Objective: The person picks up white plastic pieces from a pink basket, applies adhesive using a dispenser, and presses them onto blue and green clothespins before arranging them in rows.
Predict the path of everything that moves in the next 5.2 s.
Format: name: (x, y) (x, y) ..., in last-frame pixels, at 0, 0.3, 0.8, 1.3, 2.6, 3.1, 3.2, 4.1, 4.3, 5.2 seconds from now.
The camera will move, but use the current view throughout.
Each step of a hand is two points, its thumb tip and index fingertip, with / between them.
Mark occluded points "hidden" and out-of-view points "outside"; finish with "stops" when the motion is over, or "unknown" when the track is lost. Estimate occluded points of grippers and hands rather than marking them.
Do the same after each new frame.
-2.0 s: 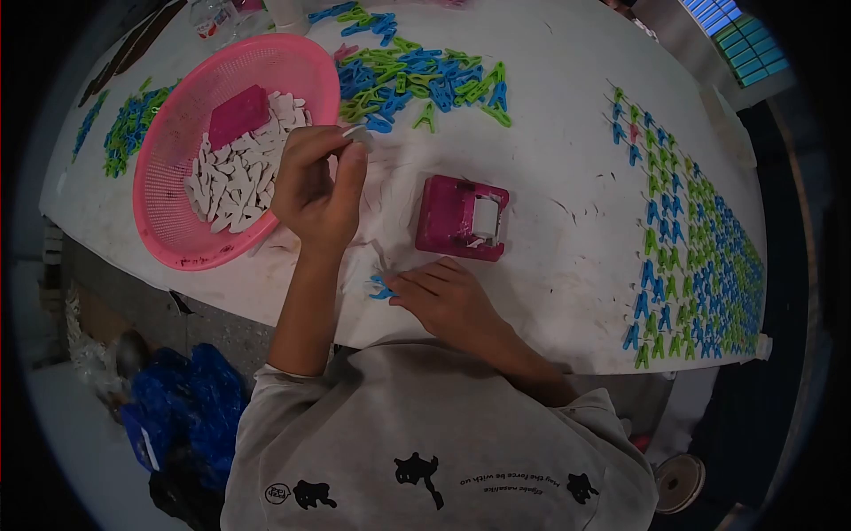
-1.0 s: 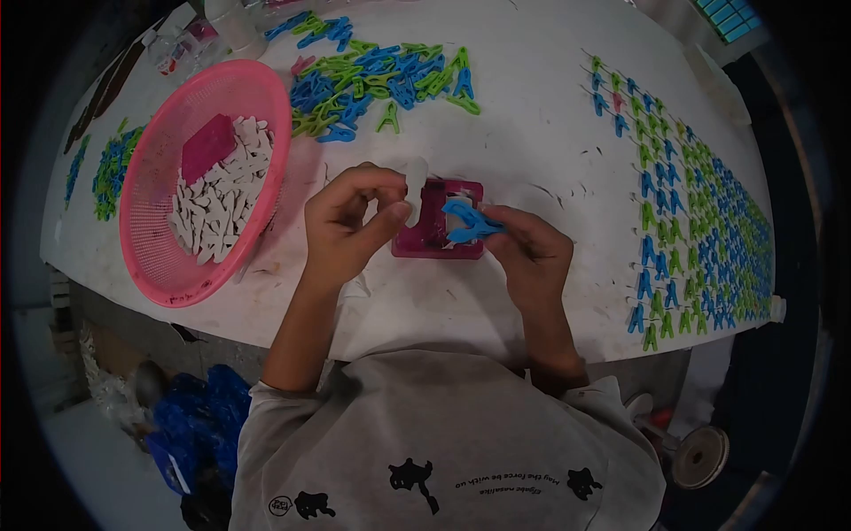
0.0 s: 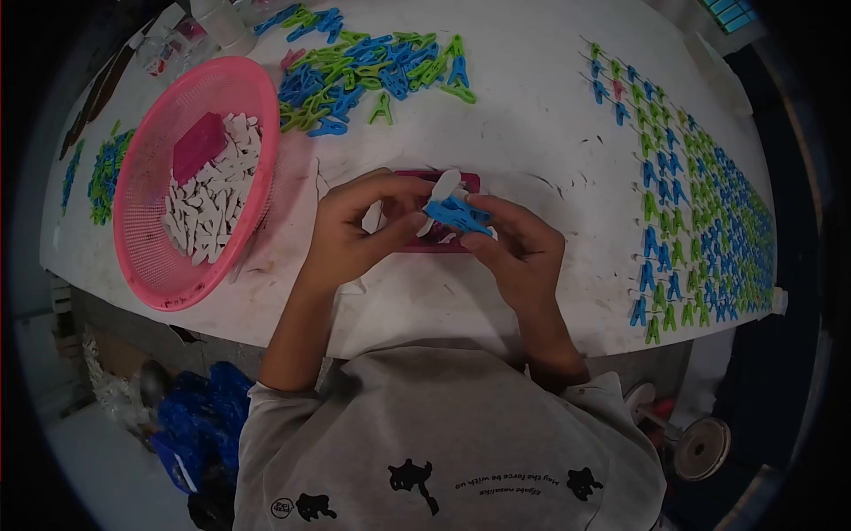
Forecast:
blue clothespin: (456, 215) (456, 215) (459, 212) (483, 212) (470, 199) (476, 203) (478, 204) (480, 208) (484, 208) (501, 211)
flat white plastic piece: (437, 200) (437, 199) (439, 201) (466, 212) (452, 192) (457, 198) (458, 200) (460, 208) (464, 209) (485, 217)
left hand: (418, 221)/(428, 188) (410, 220)/(421, 195) (420, 220)/(430, 193) (416, 205)/(430, 182) (360, 149)/(359, 141) stops
right hand: (459, 245)/(469, 196) (458, 247)/(468, 195) (459, 234)/(464, 196) (496, 204)/(474, 213) (459, 203)/(455, 186) (469, 208)/(456, 190) (471, 209)/(457, 191) (475, 211)/(463, 197) (482, 214)/(465, 199) (503, 217)/(488, 203)

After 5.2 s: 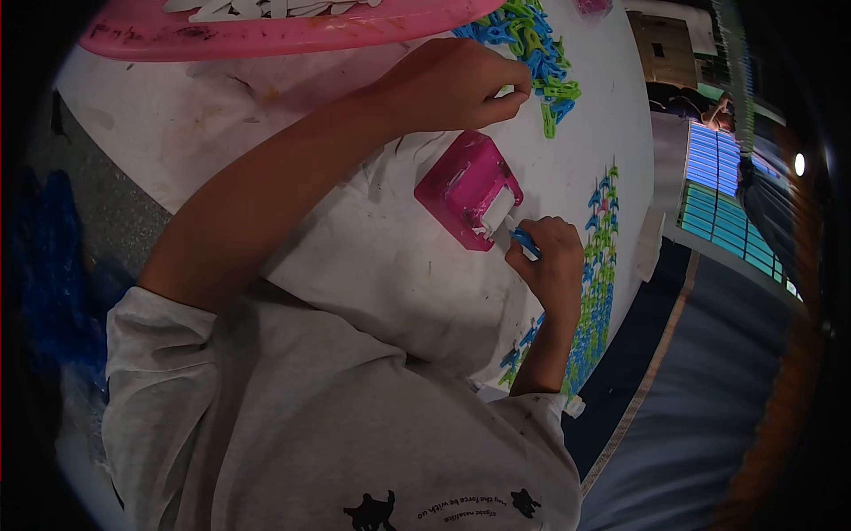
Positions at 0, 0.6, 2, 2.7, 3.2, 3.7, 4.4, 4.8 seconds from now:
blue clothespin: (525, 242) (530, 242) (590, 274) (567, 263) (567, 263) (565, 259) (578, 244) (543, 246)
flat white plastic piece: (507, 234) (510, 232) (592, 256) (571, 250) (571, 249) (569, 245) (579, 222) (550, 219)
left hand: (517, 102)/(515, 94) (515, 102)/(515, 95) (509, 119)/(515, 116) (510, 122)/(512, 118) (508, 123)/(512, 120) (507, 122)/(511, 119) (522, 157)/(550, 130) (525, 254)/(566, 216)
right hand: (519, 245)/(524, 229) (521, 245)/(528, 230) (586, 273)/(596, 270) (563, 262)/(566, 267) (562, 262)/(566, 269) (554, 265)/(553, 271) (567, 255)/(584, 262) (529, 258)/(562, 265)

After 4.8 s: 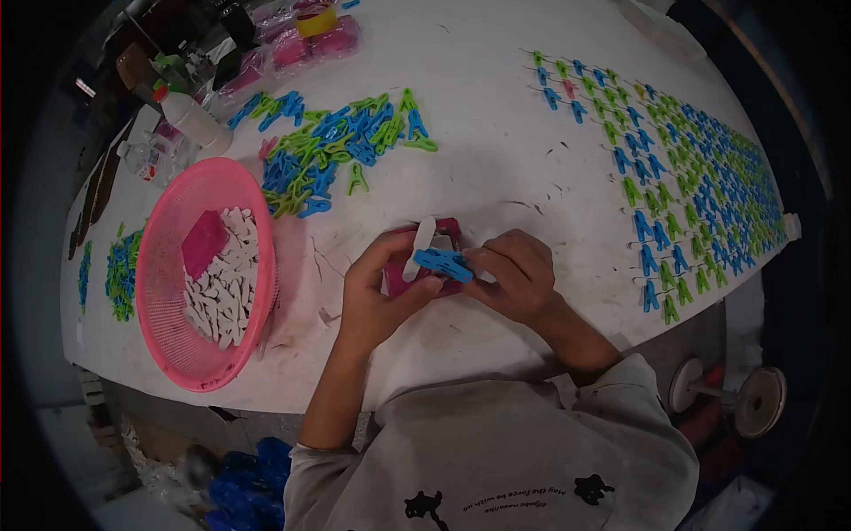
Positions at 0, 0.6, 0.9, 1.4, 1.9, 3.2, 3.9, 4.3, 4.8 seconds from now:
blue clothespin: (443, 264) (432, 263) (437, 263) (476, 248) (450, 273) (455, 270) (454, 287) (456, 283) (460, 281)
flat white plastic piece: (419, 248) (405, 250) (412, 248) (445, 239) (432, 267) (451, 266) (454, 284) stops
left hand: (435, 285)/(420, 235) (421, 268)/(415, 248) (424, 267)/(420, 248) (376, 261)/(365, 218) (433, 287)/(385, 212) (435, 290)/(403, 225) (433, 296)/(413, 241) (436, 303)/(414, 242) (430, 300)/(414, 238)
right hand: (466, 269)/(473, 253) (442, 286)/(451, 248) (450, 281)/(453, 253) (491, 235)/(470, 241) (467, 258)/(454, 259) (453, 290)/(446, 263) (449, 309)/(439, 274) (458, 305)/(441, 272) (464, 295)/(445, 272)

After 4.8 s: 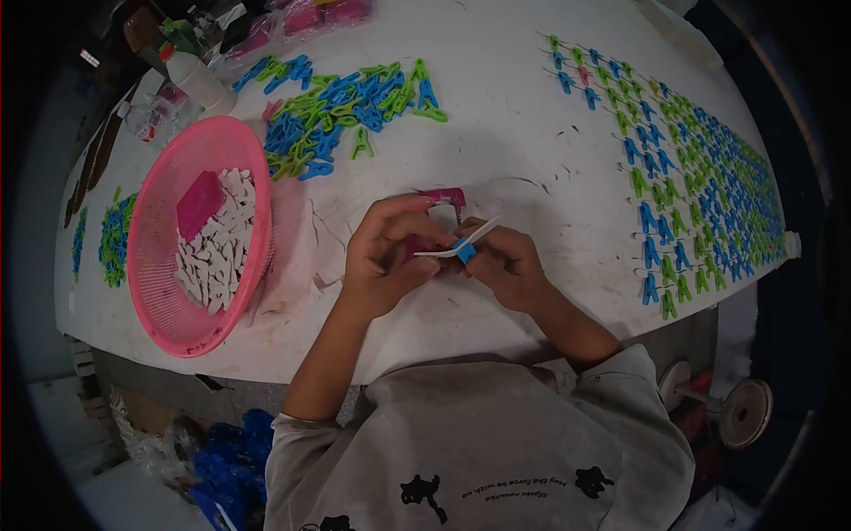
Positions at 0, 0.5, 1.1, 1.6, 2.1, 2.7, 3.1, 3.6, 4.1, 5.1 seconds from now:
blue clothespin: (464, 251) (455, 260) (452, 261) (473, 250) (437, 251) (422, 235) (426, 238) (425, 254) (435, 255) (423, 243)
flat white plastic piece: (460, 247) (450, 257) (449, 257) (471, 246) (433, 234) (420, 210) (422, 214) (418, 225) (428, 234) (444, 233)
left hand: (432, 267)/(421, 200) (429, 254)/(421, 198) (433, 251)/(420, 196) (461, 300)/(457, 205) (439, 268)/(445, 231) (420, 231)/(414, 225) (426, 235)/(417, 227) (423, 251)/(417, 241) (433, 260)/(425, 236) (433, 242)/(419, 234)
right hand: (467, 266)/(449, 242) (455, 274)/(441, 252) (450, 279)/(443, 258) (460, 281)/(462, 232) (467, 287)/(465, 224) (453, 275)/(454, 224) (451, 265)/(451, 216) (455, 275)/(443, 226) (461, 276)/(453, 230) (469, 252)/(469, 232)

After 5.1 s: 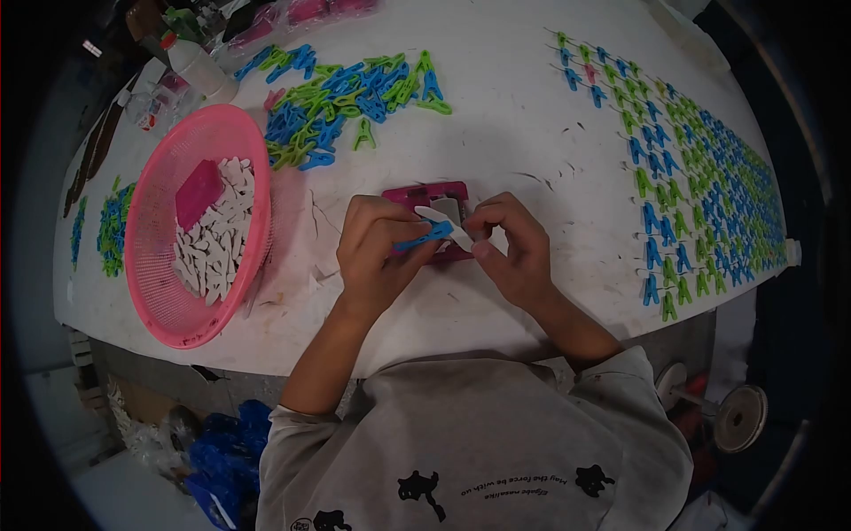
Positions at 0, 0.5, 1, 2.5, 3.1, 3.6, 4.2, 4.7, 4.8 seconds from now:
blue clothespin: (424, 236) (433, 238) (434, 241) (455, 212) (455, 217) (585, 120) (571, 118) (567, 124) (566, 125)
flat white plastic piece: (447, 227) (453, 228) (452, 227) (472, 199) (473, 201) (569, 114) (556, 116) (555, 125) (554, 127)
left hand: (435, 236)/(421, 228) (439, 240)/(430, 232) (441, 241)/(429, 236) (448, 242)/(432, 215) (453, 251)/(435, 220) (425, 227)/(423, 216) (419, 224)/(413, 215) stops
right hand: (471, 247)/(472, 226) (466, 246)/(474, 233) (465, 246)/(472, 239) (473, 238)/(463, 226) (473, 243)/(465, 229) (591, 136)/(597, 120) (580, 128)/(577, 112) (579, 130)/(572, 118) (578, 131)/(572, 119)

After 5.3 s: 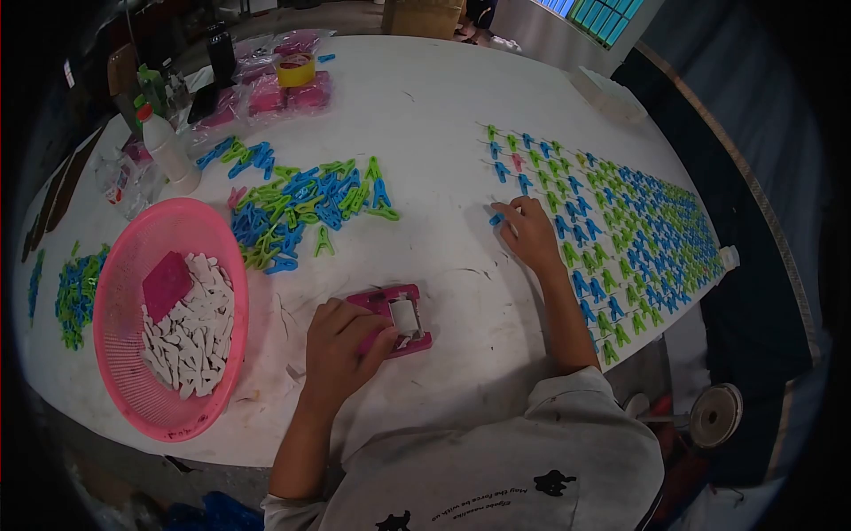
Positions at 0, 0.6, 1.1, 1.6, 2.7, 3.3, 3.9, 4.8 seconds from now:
blue clothespin: (499, 218) (501, 214) (506, 214) (509, 214) (507, 207) (505, 195) (504, 198) (505, 202)
flat white plastic piece: (489, 218) (502, 205) (504, 203) (505, 204) (504, 196) stops
left hand: (392, 332)/(384, 325) (393, 332)/(385, 327) (392, 329)/(384, 326) (393, 329)/(385, 326) (401, 335)/(390, 331) (401, 335)/(394, 333) (350, 304)/(343, 306) (316, 318)/(292, 299)
right hand: (507, 223)/(498, 209) (501, 238)/(495, 227) (505, 240)/(501, 228) (506, 239)/(507, 226) (492, 236)/(502, 217) (485, 227)/(501, 206) (491, 231)/(503, 212) (491, 232)/(503, 214)

